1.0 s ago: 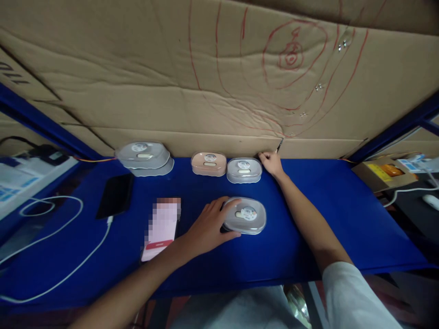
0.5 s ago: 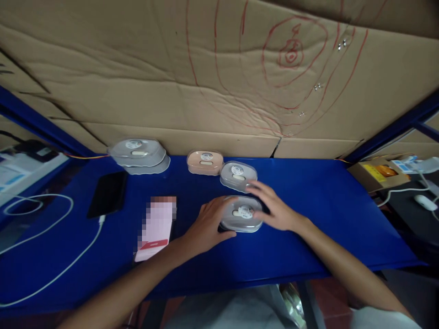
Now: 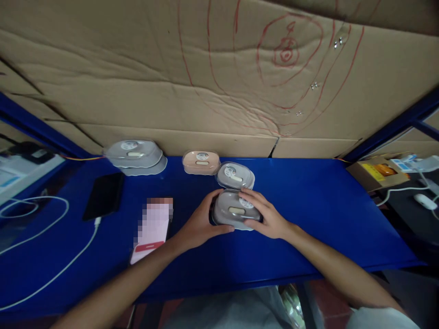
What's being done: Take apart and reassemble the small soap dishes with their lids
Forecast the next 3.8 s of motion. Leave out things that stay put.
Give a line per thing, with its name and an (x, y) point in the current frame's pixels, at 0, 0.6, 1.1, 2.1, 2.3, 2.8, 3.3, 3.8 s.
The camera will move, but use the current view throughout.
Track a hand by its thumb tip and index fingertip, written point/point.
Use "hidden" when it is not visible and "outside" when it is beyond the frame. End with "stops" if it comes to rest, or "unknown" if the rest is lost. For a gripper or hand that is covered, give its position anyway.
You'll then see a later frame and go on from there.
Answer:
grey soap dish shell: (236, 211) (235, 199) (233, 209) (242, 202) (243, 202) (236, 204) (232, 212) (230, 213)
clear lid with sticker: (240, 204) (243, 193) (243, 199) (272, 181) (272, 181) (272, 181) (269, 182) (231, 209)
cream soap dish base: (236, 215) (229, 217) (230, 241) (230, 241) (228, 239) (231, 221) (232, 215) hidden
left hand: (234, 229)/(224, 191) (229, 218)/(220, 184) (231, 218)/(222, 192) (229, 263)/(235, 217) (214, 259)/(230, 216) (234, 232)/(222, 194) (232, 229)/(222, 194) (234, 229)/(221, 190)
right hand: (245, 224)/(239, 194) (246, 213)/(243, 190) (242, 232)/(239, 196) (250, 219)/(245, 199) (246, 224)/(239, 211) (249, 215)/(243, 209) (261, 194)/(258, 177) (238, 228)/(235, 197)

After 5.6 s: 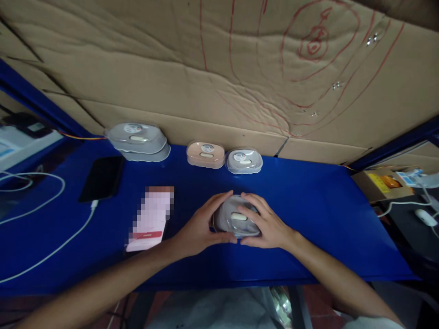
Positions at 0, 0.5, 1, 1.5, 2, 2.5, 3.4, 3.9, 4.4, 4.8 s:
grey soap dish shell: (237, 218) (237, 224) (254, 207) (317, 179) (277, 166) stops
clear lid with sticker: (238, 214) (239, 221) (255, 205) (317, 176) (279, 162) stops
grey soap dish shell: (244, 163) (244, 163) (244, 163) (244, 163) (245, 164) (260, 211) (256, 230) (273, 201) (267, 192) (267, 192)
clear lid with sticker: (243, 158) (243, 158) (243, 158) (248, 159) (233, 203) (219, 195) (218, 196) (218, 196) (214, 196) (247, 218)
cream soap dish base: hidden hidden hidden hidden hidden hidden hidden (251, 238) (233, 269) (223, 264)
left hand: (237, 241)/(235, 193) (235, 255)/(239, 198) (240, 224)/(242, 186) (253, 182)/(259, 163) (234, 217)/(243, 193) (226, 210)/(225, 185) (222, 215)/(230, 218) (217, 229)/(227, 231) (200, 267)/(220, 262) (206, 285)/(211, 253)
right hand: (241, 244)/(236, 210) (242, 256)/(239, 207) (256, 230)/(254, 195) (317, 187)/(322, 170) (247, 179)/(243, 169) (273, 214)/(268, 212) (262, 233)/(259, 211) (272, 212)/(273, 194) (228, 210)/(218, 195) (255, 240)/(251, 216)

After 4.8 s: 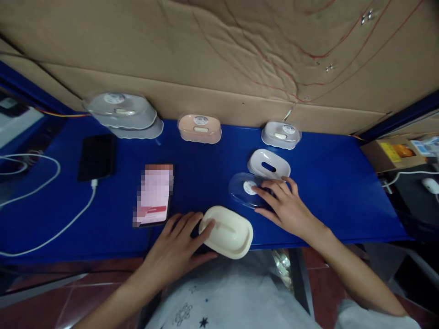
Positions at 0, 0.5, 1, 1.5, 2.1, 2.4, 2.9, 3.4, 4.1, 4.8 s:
grey soap dish shell: (269, 165) (269, 165) (265, 161) (246, 160) (239, 173) (245, 175) (236, 168) (230, 170) (206, 157) (230, 179)
clear lid with sticker: (249, 189) (259, 193) (259, 193) (259, 193) (259, 193) (259, 193) (259, 193) (259, 193) (254, 191) (229, 176)
cream soap dish base: (227, 232) (227, 232) (226, 231) (206, 151) (225, 159) (227, 159) (229, 184) (231, 171) (206, 156) hidden
left hand: (213, 248)/(215, 223) (215, 261)/(216, 224) (218, 253)/(227, 208) (199, 159)/(212, 154) (225, 167)/(228, 157) (227, 168)/(220, 148) (237, 191)/(224, 150) (214, 165)/(215, 148) (191, 150)/(195, 142) (220, 172)/(229, 162)

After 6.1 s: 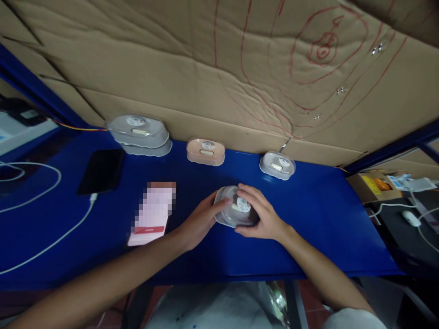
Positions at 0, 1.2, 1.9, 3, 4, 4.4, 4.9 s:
grey soap dish shell: (235, 208) (232, 205) (240, 204) (282, 171) (259, 163) (245, 160) (245, 160)
clear lid with sticker: (237, 204) (234, 198) (241, 199) (282, 165) (260, 157) (246, 155) (246, 155)
peach soap dish shell: (206, 153) (206, 153) (206, 153) (223, 193) (246, 205) stops
clear lid with sticker: (206, 147) (206, 147) (206, 147) (225, 187) (250, 201) stops
left hand: (232, 200)/(235, 191) (225, 194)/(230, 190) (228, 194)/(228, 185) (213, 204)/(232, 191) (233, 221)/(250, 201) (233, 223)/(249, 201) (234, 222)/(245, 195)
right hand: (235, 231)/(236, 194) (262, 192)/(263, 168) (269, 185)/(262, 167) (274, 179)/(276, 162) (266, 155)/(265, 158) (260, 153)/(262, 149) (260, 175)/(255, 171)

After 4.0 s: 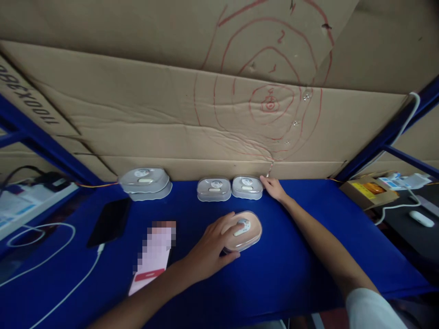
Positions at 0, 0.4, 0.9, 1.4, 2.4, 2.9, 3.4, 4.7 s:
grey soap dish shell: (247, 189) (235, 190) stops
clear lid with sticker: (247, 184) (234, 184) stops
peach soap dish shell: (241, 232) (241, 234) (242, 233) (241, 232) (236, 234) (248, 220) (258, 228) (267, 235)
clear lid with sticker: (242, 227) (241, 228) (243, 226) (242, 207) (261, 198) stops
cream soap dish base: hidden hidden hidden (241, 232) (231, 247) (227, 255) (219, 228) (222, 217)
left hand: (233, 252)/(245, 227) (233, 254)/(245, 228) (234, 253)/(240, 223) (239, 253)/(227, 210) (237, 252)/(228, 215) (212, 277)/(228, 231) (215, 243)/(217, 220) (219, 227)/(212, 208)
right hand: (257, 180)/(257, 182) (252, 179)/(253, 174) (251, 200)/(248, 196) (255, 217)/(243, 205) (242, 252)/(232, 220) (250, 241)/(245, 226) (256, 234)/(252, 223) (272, 261)/(256, 223)

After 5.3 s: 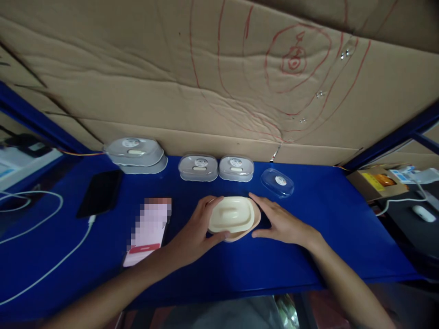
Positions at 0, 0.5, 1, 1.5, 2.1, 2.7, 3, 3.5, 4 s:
peach soap dish shell: (247, 226) (228, 233) (234, 213) (225, 212) (227, 217) (229, 214) stops
clear lid with sticker: (278, 182) (278, 182) (278, 182) (272, 181) (278, 183) (230, 208) stops
cream soap dish base: (231, 215) (223, 208) (209, 194) (226, 229) (229, 236) (231, 214) (229, 211) stops
left hand: (227, 231)/(225, 199) (224, 221)/(212, 189) (213, 204)/(201, 181) (213, 206)/(215, 195) (213, 207)/(218, 200) (215, 202)/(221, 192) (209, 198)/(219, 191) (208, 197)/(214, 189) (213, 201)/(222, 193)
right hand: (253, 237)/(250, 194) (238, 244)/(243, 194) (243, 237)/(244, 198) (265, 181)/(264, 173) (276, 160)/(275, 167) (235, 230)/(230, 197) (231, 232)/(225, 202) (226, 232)/(230, 195) (227, 234)/(227, 203)

